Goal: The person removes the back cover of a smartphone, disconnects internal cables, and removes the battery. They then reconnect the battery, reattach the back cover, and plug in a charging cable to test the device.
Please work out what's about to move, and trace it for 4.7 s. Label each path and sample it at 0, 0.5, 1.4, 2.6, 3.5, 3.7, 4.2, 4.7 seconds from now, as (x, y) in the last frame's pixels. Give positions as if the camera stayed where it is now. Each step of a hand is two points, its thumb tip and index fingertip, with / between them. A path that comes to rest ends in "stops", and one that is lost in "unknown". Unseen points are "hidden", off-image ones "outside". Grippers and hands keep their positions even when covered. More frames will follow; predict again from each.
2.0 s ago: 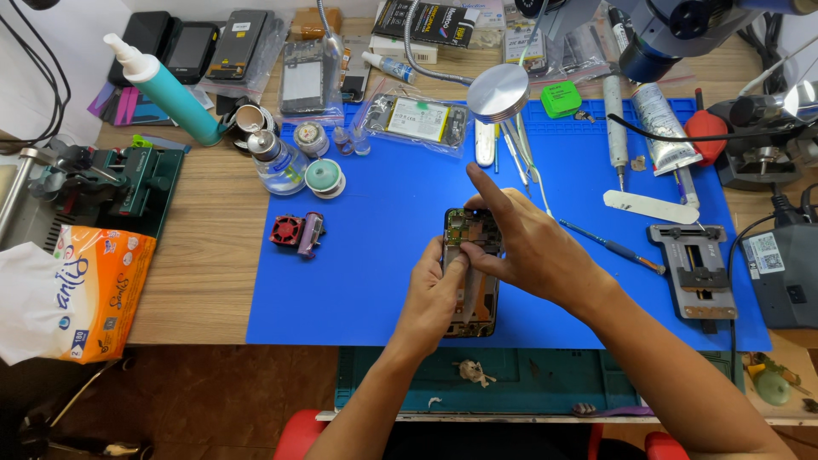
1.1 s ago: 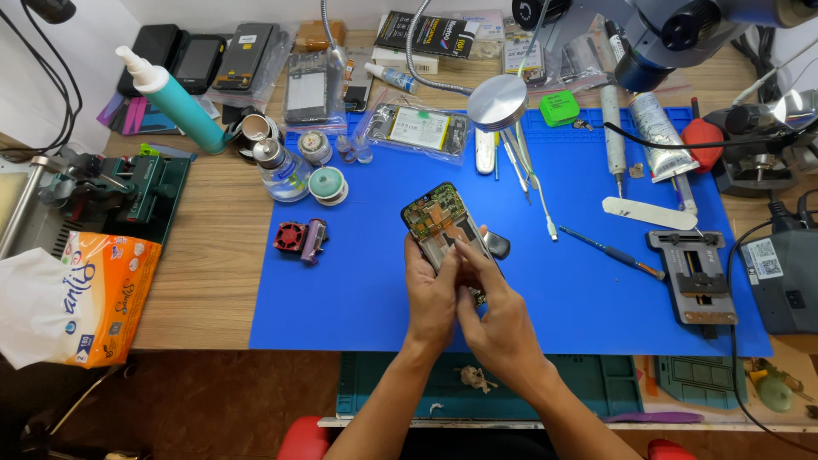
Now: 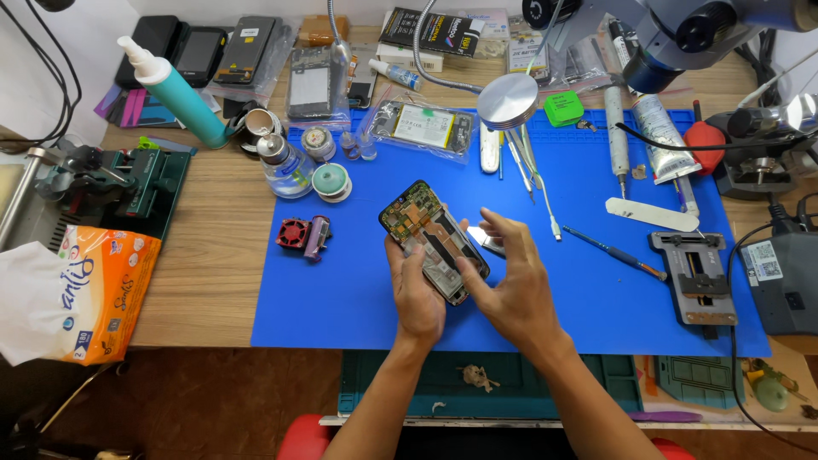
black smartphone with open back: (433, 241) (450, 247) (389, 255) (416, 263) (440, 258) (440, 261) (439, 266) (451, 263)
phone battery with green sticker: (424, 125) (424, 125) (417, 125) (456, 257) (454, 272) (454, 275) (455, 281) (462, 277)
left hand: (422, 250)/(413, 219) (447, 261)/(436, 227) (380, 275)/(394, 215) (419, 301)/(430, 231) (435, 302)/(453, 219) (426, 309)/(451, 222) (422, 314)/(456, 224) (424, 280)/(456, 245)
right hand: (462, 268)/(485, 215) (483, 246)/(493, 211) (425, 139)/(435, 110) (474, 254)/(472, 230) (466, 268)/(466, 247) (469, 273)/(469, 253) (483, 277)/(476, 257) (483, 276)/(489, 237)

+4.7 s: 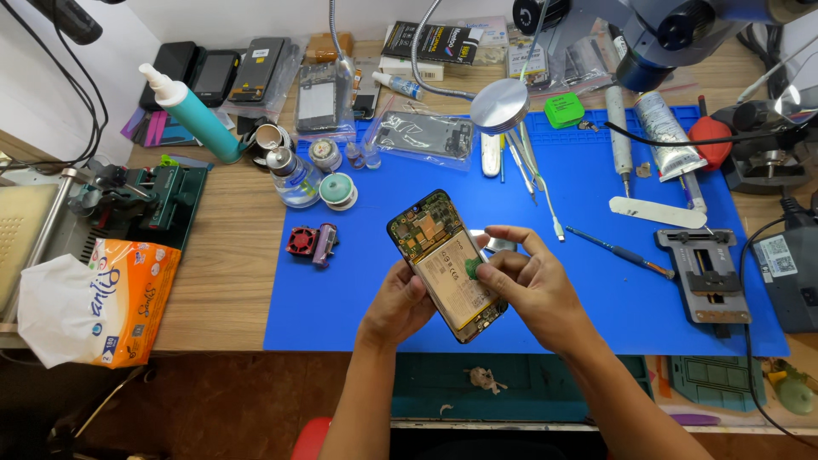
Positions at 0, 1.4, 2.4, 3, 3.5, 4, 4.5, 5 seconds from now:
black smartphone with open back: (450, 264) (471, 276) (462, 276) (458, 278) (459, 278) (459, 278) (462, 278) (454, 276)
phone battery with green sticker: (459, 277) (476, 291) (469, 293) (471, 295) (473, 295) (473, 296) (476, 296) (468, 291)
left hand: (423, 281)/(454, 246) (478, 278)/(473, 240) (473, 278)/(474, 244) (464, 276)/(465, 249) (463, 275)/(468, 251) (461, 275)/(470, 253) (464, 275)/(474, 256) (459, 269)/(458, 249)
right hand: (482, 276)/(489, 238) (489, 260)/(489, 198) (479, 264)/(478, 200) (478, 267)/(470, 216) (477, 266)/(470, 222) (478, 269)/(472, 225) (482, 269)/(476, 226) (488, 263)/(483, 225)

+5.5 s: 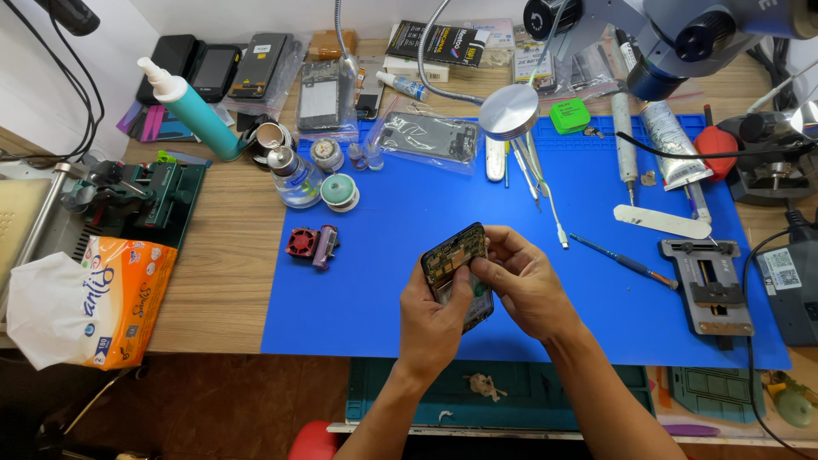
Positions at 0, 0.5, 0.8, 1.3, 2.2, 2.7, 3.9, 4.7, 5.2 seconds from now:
black smartphone with open back: (458, 277) (457, 278) (457, 279) (455, 279) (451, 288) (444, 283) (431, 248) (420, 208) (426, 202)
phone battery with green sticker: (474, 295) (474, 296) (473, 297) (472, 299) (461, 306) (455, 297) hidden hidden hidden
white charging cable: (553, 211) (553, 211) (553, 211) (553, 211) (553, 211) (553, 211) (553, 211) (514, 203) (571, 173)
left hand: (461, 274)/(469, 253) (458, 277)/(466, 256) (459, 279)/(464, 256) (457, 278)/(462, 254) (456, 275)/(455, 245) (446, 267)/(445, 238) (441, 246)/(455, 221) (445, 230)/(445, 200) (452, 228)/(447, 188)
right hand: (476, 265)/(470, 234) (474, 268)/(467, 239) (473, 268)/(467, 241) (469, 265)/(463, 241) (453, 268)/(454, 215) (447, 258)/(466, 211) (470, 291)/(457, 274) (535, 237)/(543, 237) (504, 246)/(504, 223)

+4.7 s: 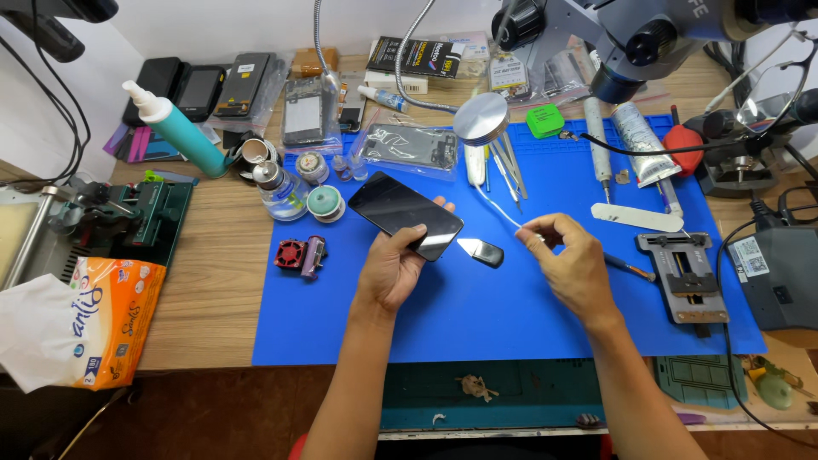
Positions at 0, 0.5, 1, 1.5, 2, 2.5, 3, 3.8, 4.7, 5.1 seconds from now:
black smartphone with open back: (405, 216) (410, 210) (409, 207) (409, 207) (410, 206) (404, 209) (397, 209) (404, 209) (430, 205) (427, 206)
white charging cable: (496, 207) (549, 175) (543, 176) (557, 179) (535, 168) (526, 163) (513, 164) (524, 170) stops
left hand: (430, 236)/(429, 208) (437, 233)/(430, 195) (438, 230)/(428, 191) (445, 234)/(428, 188) (446, 229)/(423, 183) (434, 238)/(417, 187) (431, 238)/(410, 191) (342, 221)/(418, 187) (386, 225)/(420, 209) (385, 227)/(415, 211)
right hand: (517, 239)/(524, 239) (487, 249)/(485, 227) (474, 247)/(472, 236) (472, 249)/(473, 239) (465, 261)/(490, 218) (468, 258)/(490, 217) (475, 255)/(485, 229) (447, 268)/(475, 217) (467, 252)/(498, 206) (481, 276)/(483, 269)

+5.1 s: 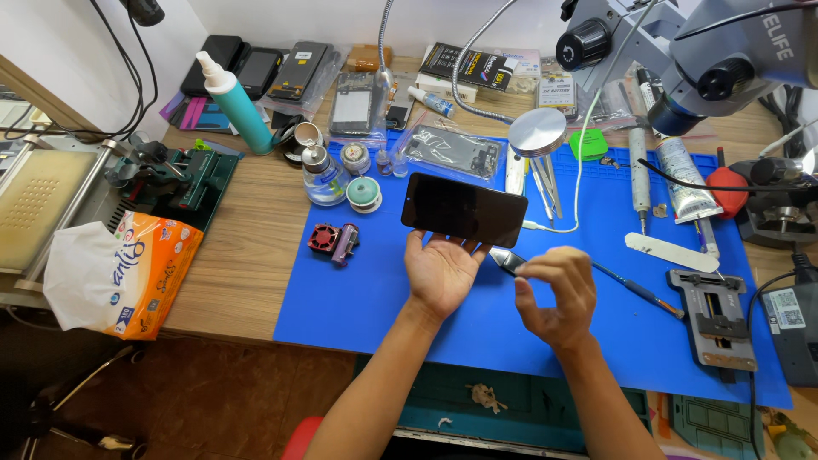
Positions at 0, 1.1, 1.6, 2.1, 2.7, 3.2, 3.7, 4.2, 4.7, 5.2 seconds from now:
left hand: (419, 226)/(452, 215) (415, 228)/(442, 213) (415, 230)/(443, 218) (415, 230)/(443, 215) (417, 228)/(444, 217) (416, 229)/(444, 217) (417, 229)/(444, 217) (424, 230)/(445, 224) (419, 235)/(438, 232) (427, 233)/(450, 222)
right hand: (513, 286)/(515, 280) (484, 291)/(514, 317) (485, 288)/(513, 316) (485, 287)/(515, 316) (485, 287)/(515, 316) (485, 287)/(514, 316) (483, 288)/(513, 316) (487, 292)/(516, 314) (485, 295)/(514, 316) (492, 291)/(516, 314)

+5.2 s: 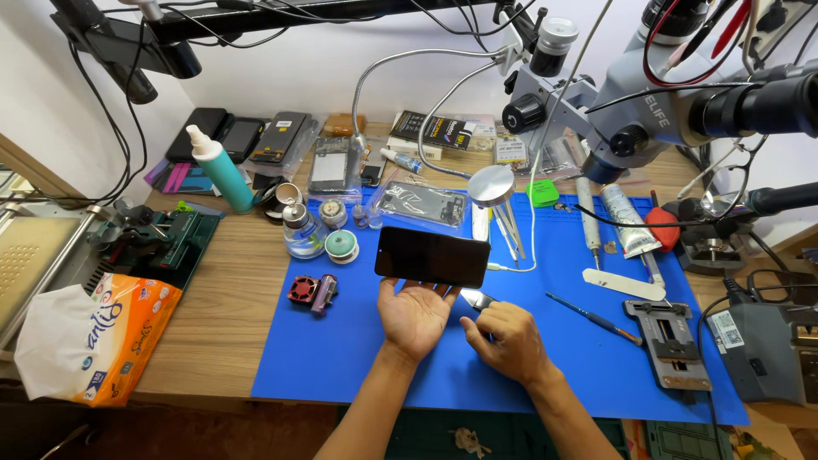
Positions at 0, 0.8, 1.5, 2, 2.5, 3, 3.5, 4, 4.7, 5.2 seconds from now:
black smartphone with open back: (432, 258) (435, 257) (443, 255) (447, 258) (441, 248) (440, 254) (436, 267) (449, 277) (453, 296) (457, 293)
phone battery with green sticker: hidden hidden hidden hidden hidden hidden hidden (454, 279) (456, 306) (456, 304)
white charging cable: (532, 224) (542, 221) (550, 213) (543, 203) (540, 209) (545, 218) (528, 221) (507, 242) stops
left hand: (402, 275)/(423, 264) (404, 274)/(420, 273) (407, 273)/(434, 260) (405, 278)/(446, 266) (447, 280)/(445, 259) (450, 283)/(443, 259) (442, 290)/(438, 262) (439, 289)/(441, 258) (460, 294)/(449, 276) (458, 298)/(456, 283)
right hand: (464, 326)/(489, 347) (466, 324)/(494, 345) (480, 299)/(502, 257) (473, 284)/(483, 250) (503, 287)/(505, 271) (497, 285)/(503, 277) (469, 310)/(485, 258) (462, 313)/(461, 306) (501, 285)/(506, 329) (486, 278)/(503, 320)

